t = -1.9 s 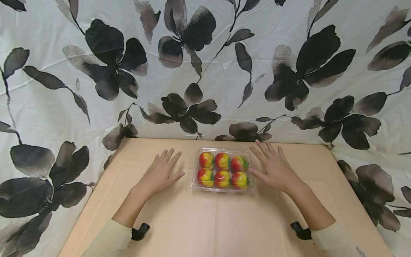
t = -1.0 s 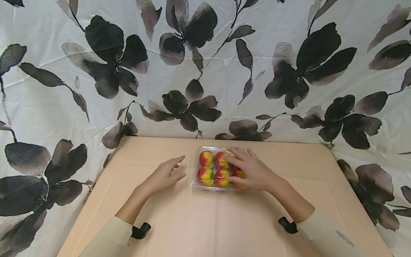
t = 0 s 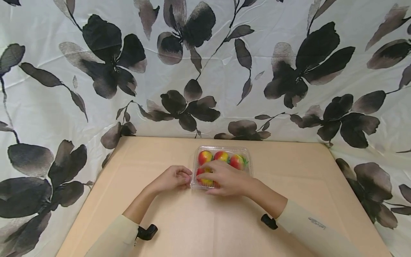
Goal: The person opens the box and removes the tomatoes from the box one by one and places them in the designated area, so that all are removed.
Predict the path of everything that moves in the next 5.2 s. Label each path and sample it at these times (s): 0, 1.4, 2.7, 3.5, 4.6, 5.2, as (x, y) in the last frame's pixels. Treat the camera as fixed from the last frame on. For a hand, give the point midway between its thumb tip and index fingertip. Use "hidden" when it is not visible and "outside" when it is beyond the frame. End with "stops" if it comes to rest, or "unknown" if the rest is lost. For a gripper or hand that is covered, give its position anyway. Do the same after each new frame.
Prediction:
right hand: (200, 187) (191, 190) (192, 188) stops

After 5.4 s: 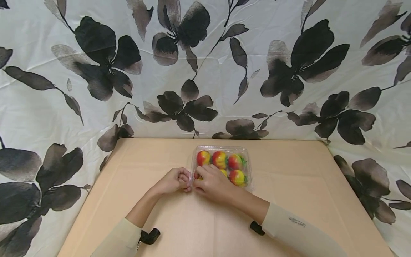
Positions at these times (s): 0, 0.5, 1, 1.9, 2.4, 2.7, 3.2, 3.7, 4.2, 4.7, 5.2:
left hand: (188, 184) (187, 182) (183, 174) (199, 169) (220, 176) (231, 181) (246, 190) (250, 193) (254, 190) (251, 190) (250, 191)
right hand: (192, 188) (197, 191) (209, 190) (243, 178) (259, 181) (258, 186) (253, 192) (252, 193) stops

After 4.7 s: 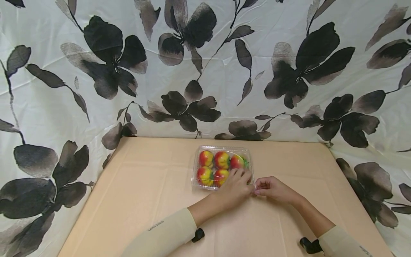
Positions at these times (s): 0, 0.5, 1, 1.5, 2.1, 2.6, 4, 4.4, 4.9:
clear plastic clamshell box: (222, 169) (222, 170) (222, 170) (223, 169) (223, 168) (223, 167) (224, 164) (223, 161) (224, 157)
left hand: (253, 189) (252, 190) (251, 189) (251, 189) (252, 187) (254, 183) (226, 151) (215, 140) (205, 128)

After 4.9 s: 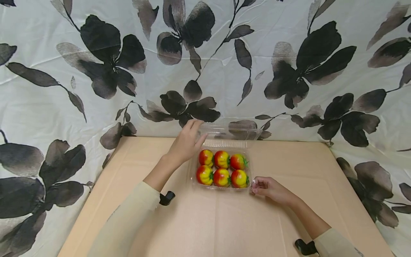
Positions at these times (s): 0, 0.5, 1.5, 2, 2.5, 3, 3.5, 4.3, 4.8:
clear plastic clamshell box: (223, 158) (223, 156) (225, 147) stops
left hand: (204, 129) (199, 117) (198, 112) (196, 117) (196, 132) (195, 149) (194, 162) (197, 171) (197, 171)
right hand: (252, 193) (252, 193) (255, 183) (258, 182) (259, 172) (253, 166) (246, 170) (241, 174) (240, 175)

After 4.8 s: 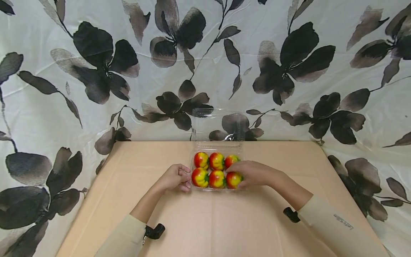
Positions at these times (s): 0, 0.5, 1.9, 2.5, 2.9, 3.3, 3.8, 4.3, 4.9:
red and yellow tomato: (234, 179) (234, 179) (234, 179) (237, 175) (243, 171) (250, 166) (258, 156) (263, 147) (262, 141)
right hand: (231, 182) (230, 182) (230, 183) (231, 180) (237, 175) (245, 169) (256, 155) (261, 148) (261, 142)

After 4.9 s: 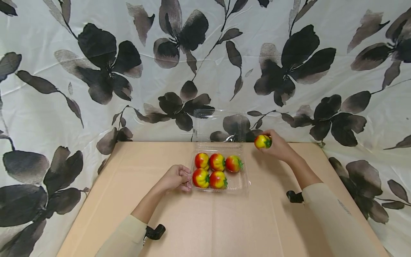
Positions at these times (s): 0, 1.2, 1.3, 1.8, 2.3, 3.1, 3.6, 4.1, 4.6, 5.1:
right hand: (261, 142) (257, 142) (257, 142) (256, 143) (256, 143) (262, 144) (264, 143) (250, 150) (238, 159) (231, 164)

